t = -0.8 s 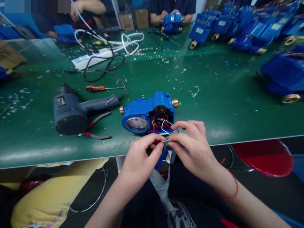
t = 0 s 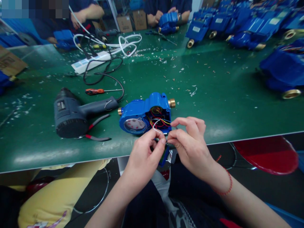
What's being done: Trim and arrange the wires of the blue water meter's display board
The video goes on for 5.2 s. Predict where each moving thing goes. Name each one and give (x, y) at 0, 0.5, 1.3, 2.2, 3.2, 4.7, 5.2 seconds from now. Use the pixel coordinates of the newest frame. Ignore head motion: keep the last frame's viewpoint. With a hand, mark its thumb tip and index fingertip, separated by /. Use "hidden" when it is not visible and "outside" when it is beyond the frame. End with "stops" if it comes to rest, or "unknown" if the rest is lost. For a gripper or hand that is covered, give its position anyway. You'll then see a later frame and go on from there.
green LCD display board in blue cover: (166, 156) (166, 156) (156, 149) (159, 156) (160, 159) stops
left hand: (165, 138)/(166, 144) (165, 137)/(164, 142) (150, 135)/(152, 135) (154, 135)/(159, 142) (160, 135)/(162, 142) (166, 143)/(165, 147) (163, 141)/(162, 147)
right hand: (171, 136)/(170, 140) (171, 136)/(169, 141) (182, 128)/(178, 125) (174, 130)/(175, 136) (164, 140)/(165, 142) (167, 135)/(167, 140) (165, 139)/(168, 145)

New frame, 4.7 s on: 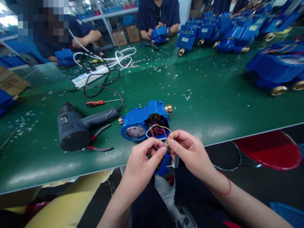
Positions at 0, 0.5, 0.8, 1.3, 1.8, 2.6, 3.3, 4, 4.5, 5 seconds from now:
bundle of thin coloured meter wires: (161, 136) (160, 135) (159, 134) (160, 135) (162, 135) (161, 136) (159, 133) (155, 132) (153, 132) (152, 132)
left hand: (167, 148)/(166, 151) (163, 145)/(163, 152) (163, 141)/(162, 146) (164, 141)/(162, 145) (169, 147)/(161, 143) (168, 149)/(168, 150) (165, 139)/(164, 143) (162, 136)/(159, 141) (156, 133)/(155, 137) (157, 134)/(155, 137)
right hand: (167, 140)/(167, 145) (165, 144)/(169, 149) (170, 139)/(171, 144) (166, 146)/(167, 150) (171, 130)/(171, 135) (168, 146)/(168, 150) (167, 145)/(168, 151) (165, 143)/(167, 147) (167, 143)/(169, 150) (189, 128)/(186, 138)

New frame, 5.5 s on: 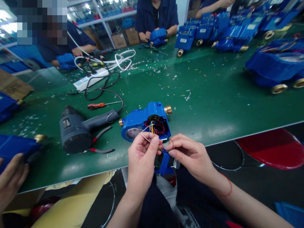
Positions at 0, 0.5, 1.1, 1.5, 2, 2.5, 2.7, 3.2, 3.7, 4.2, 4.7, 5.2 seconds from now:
bundle of thin coloured meter wires: (154, 134) (158, 134) (156, 135) (157, 135) (158, 135) (157, 135) (157, 135) (157, 136) (156, 135) (158, 136) (163, 133) (166, 134)
left hand: (160, 135)/(157, 138) (166, 151)/(167, 149) (162, 146)/(163, 153) (162, 145)/(163, 153) (165, 145)/(166, 151) (163, 145)/(163, 152) (162, 147)/(164, 153) (161, 146)/(162, 153) (161, 147)/(162, 154) (164, 147)/(164, 153) (163, 147)/(169, 150) (161, 144)/(169, 148)
right hand: (169, 151)/(165, 150) (167, 147)/(166, 149) (172, 143)/(171, 149) (180, 143)/(180, 142) (172, 136)/(172, 144) (169, 145)/(167, 143) (167, 147)/(168, 151) (169, 148)/(165, 145) (168, 141)/(170, 150) (160, 152)/(158, 143) (167, 131)/(169, 139) (165, 136)/(168, 142)

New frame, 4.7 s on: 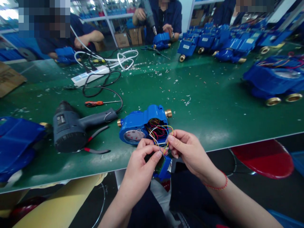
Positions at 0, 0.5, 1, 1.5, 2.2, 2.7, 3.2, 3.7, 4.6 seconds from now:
bundle of thin coloured meter wires: (162, 137) (165, 139) (166, 138) (167, 138) (165, 138) (166, 138) (166, 138) (162, 144) (163, 144)
green LCD display board in blue cover: (162, 168) (163, 166) (165, 162) (164, 163) (163, 163) (164, 163) (161, 164) (143, 168) (138, 166)
left hand: (161, 151)/(167, 155) (160, 148)/(167, 152) (162, 145)/(162, 151) (164, 148)/(169, 152) (163, 147)/(164, 154) (162, 143)/(161, 149) (153, 144)/(155, 146) (138, 181)/(143, 163) (138, 172)/(136, 151)
right hand: (167, 136)/(168, 144) (165, 141)/(167, 147) (169, 140)/(171, 147) (165, 142)/(169, 145) (164, 146)/(167, 150) (163, 148)/(164, 149) (162, 146)/(164, 152) (154, 153)/(156, 156) (172, 142)/(170, 136)

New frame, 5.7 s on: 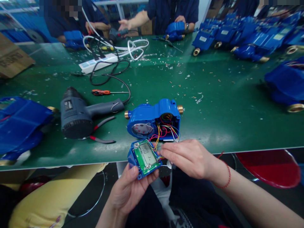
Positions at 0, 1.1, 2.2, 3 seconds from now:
left hand: (139, 164)/(141, 145) (147, 168)/(149, 147) (148, 171)/(150, 146) (154, 171)/(149, 144)
right hand: (170, 159)/(162, 154) (169, 157)/(164, 157) (172, 154)/(165, 156) (167, 146)/(166, 152)

